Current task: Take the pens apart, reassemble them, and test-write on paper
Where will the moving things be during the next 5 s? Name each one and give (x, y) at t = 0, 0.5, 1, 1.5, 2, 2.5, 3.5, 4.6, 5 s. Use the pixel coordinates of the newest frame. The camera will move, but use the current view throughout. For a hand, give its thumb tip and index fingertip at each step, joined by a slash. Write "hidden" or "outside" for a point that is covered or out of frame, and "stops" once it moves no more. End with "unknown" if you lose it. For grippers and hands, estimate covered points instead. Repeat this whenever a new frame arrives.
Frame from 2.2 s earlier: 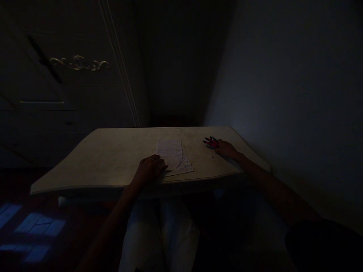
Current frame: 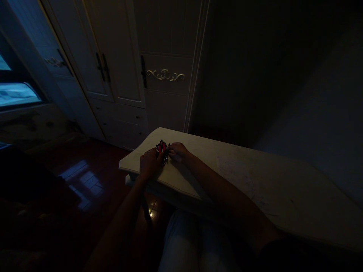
red pen barrel: hidden hidden hidden (182, 141) (226, 147) (234, 152) (224, 151) (226, 149) (226, 149)
black pen grip section: hidden hidden hidden hidden hidden (238, 144) (234, 151) stops
left hand: (163, 152)/(159, 152) (162, 153)/(158, 152) (160, 155)/(158, 157) (180, 146)/(179, 145) (239, 149)/(228, 138) (234, 157)/(230, 156) (228, 152)/(223, 148) (225, 148)/(220, 148) (225, 147)/(220, 145)

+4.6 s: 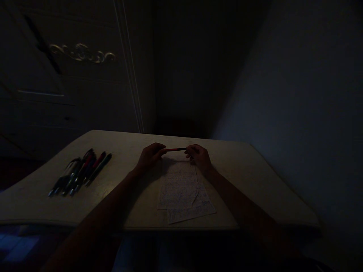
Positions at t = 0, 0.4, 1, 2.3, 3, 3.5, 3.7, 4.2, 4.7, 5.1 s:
red pen barrel: (171, 150) (171, 148) (170, 149) (169, 149) (167, 147) (165, 150) (165, 151) (163, 149) (161, 150) (163, 156)
thin ink refill: hidden hidden hidden hidden (177, 147) (181, 150) (180, 152) (178, 153) (178, 154) (176, 157)
left hand: (168, 149)/(165, 149) (167, 148)/(165, 146) (164, 145)/(163, 152) (163, 144)/(161, 156) (164, 145)/(162, 149) (163, 149)/(161, 147) (162, 150)/(163, 148) (157, 150)/(160, 147) (154, 147)/(159, 146) (155, 155)/(159, 153)
right hand: (186, 148)/(186, 151) (187, 149)/(187, 149) (187, 149)/(187, 151) (187, 150)/(187, 149) (190, 147)/(191, 148) (193, 148)/(194, 149) (193, 150)/(194, 149) (194, 151)/(193, 150) stops

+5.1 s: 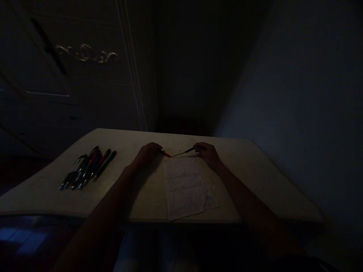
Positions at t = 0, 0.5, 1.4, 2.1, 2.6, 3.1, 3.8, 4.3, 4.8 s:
black pen grip section: (189, 150) (188, 150) (183, 152) (188, 151) (187, 151) (185, 152) (187, 150) (183, 149) (180, 152)
left hand: (157, 152)/(162, 150) (170, 156)/(171, 156) unknown
right hand: (196, 149)/(193, 147) (194, 149)/(192, 147) (190, 152)/(188, 151) (194, 150)/(191, 149) (193, 149)/(190, 149) (191, 151)/(187, 150) (192, 148)/(190, 148) (189, 145)/(189, 152) (185, 149)/(185, 154)

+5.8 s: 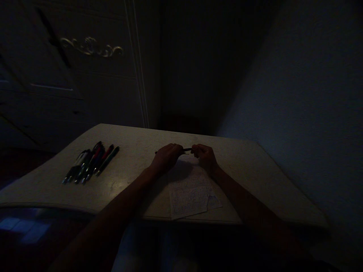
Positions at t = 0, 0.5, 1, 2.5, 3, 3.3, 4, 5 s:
left hand: (182, 152)/(181, 151) (178, 151)/(178, 156) (177, 150)/(177, 153) (179, 149)/(179, 149) (180, 147)/(182, 146) (180, 149)/(182, 146) (147, 138)/(150, 137) (163, 153)/(165, 152)
right hand: (191, 145)/(191, 154) (188, 150)/(189, 154) (189, 150)/(189, 147) (197, 149)/(195, 149) (197, 151)/(194, 151) (196, 150)/(194, 152) (212, 136)/(204, 147) (198, 145)/(192, 146)

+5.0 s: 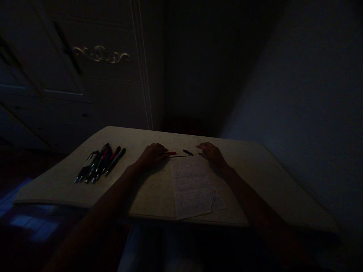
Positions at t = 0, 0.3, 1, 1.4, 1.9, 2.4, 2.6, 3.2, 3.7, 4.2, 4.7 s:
thin ink refill: (179, 156) (179, 156) (178, 153) (183, 153) (190, 147) (197, 145) (197, 144) (197, 144) (198, 144) (195, 145) (190, 150)
left hand: (168, 155)/(170, 153) (171, 156)/(173, 154) (172, 154)/(173, 154) (177, 153)/(178, 154) (179, 148)/(180, 146) (184, 147)/(184, 149) (186, 147)/(184, 150) (189, 150)/(184, 149) (186, 146)/(184, 148) (172, 140)/(171, 137) (170, 150)/(168, 149)
right hand: (202, 146)/(196, 148) (199, 149)/(195, 149) (194, 152)/(192, 152) (190, 155)/(187, 150) (196, 148)/(194, 150) (202, 146)/(201, 147) (202, 146)/(201, 147) (202, 146)/(201, 146) (203, 145)/(202, 146) (200, 147)/(200, 148) (196, 151)/(196, 153)

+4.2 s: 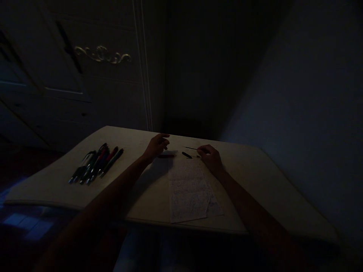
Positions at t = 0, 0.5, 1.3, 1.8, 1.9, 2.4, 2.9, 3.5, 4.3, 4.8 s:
thin ink refill: (193, 148) (188, 153) (188, 152) (185, 155) (184, 155) (184, 155) (182, 155) (180, 150) (176, 151) (175, 151)
left hand: (170, 142)/(169, 139) (168, 152)/(166, 151) (169, 152)/(167, 152) (170, 155)/(169, 155) (170, 155)/(169, 155) (170, 155)/(169, 154) (170, 156)/(170, 156) (167, 152)/(166, 152) (165, 152)/(164, 151) (164, 151)/(163, 150)
right hand: (198, 150)/(198, 151) (193, 154)/(194, 156) (193, 154)/(193, 155) (191, 155)/(192, 156) (191, 155)/(192, 156) (190, 156)/(191, 157) (190, 156)/(190, 156) (194, 155)/(194, 153) (191, 154)/(190, 154) (190, 155)/(188, 154)

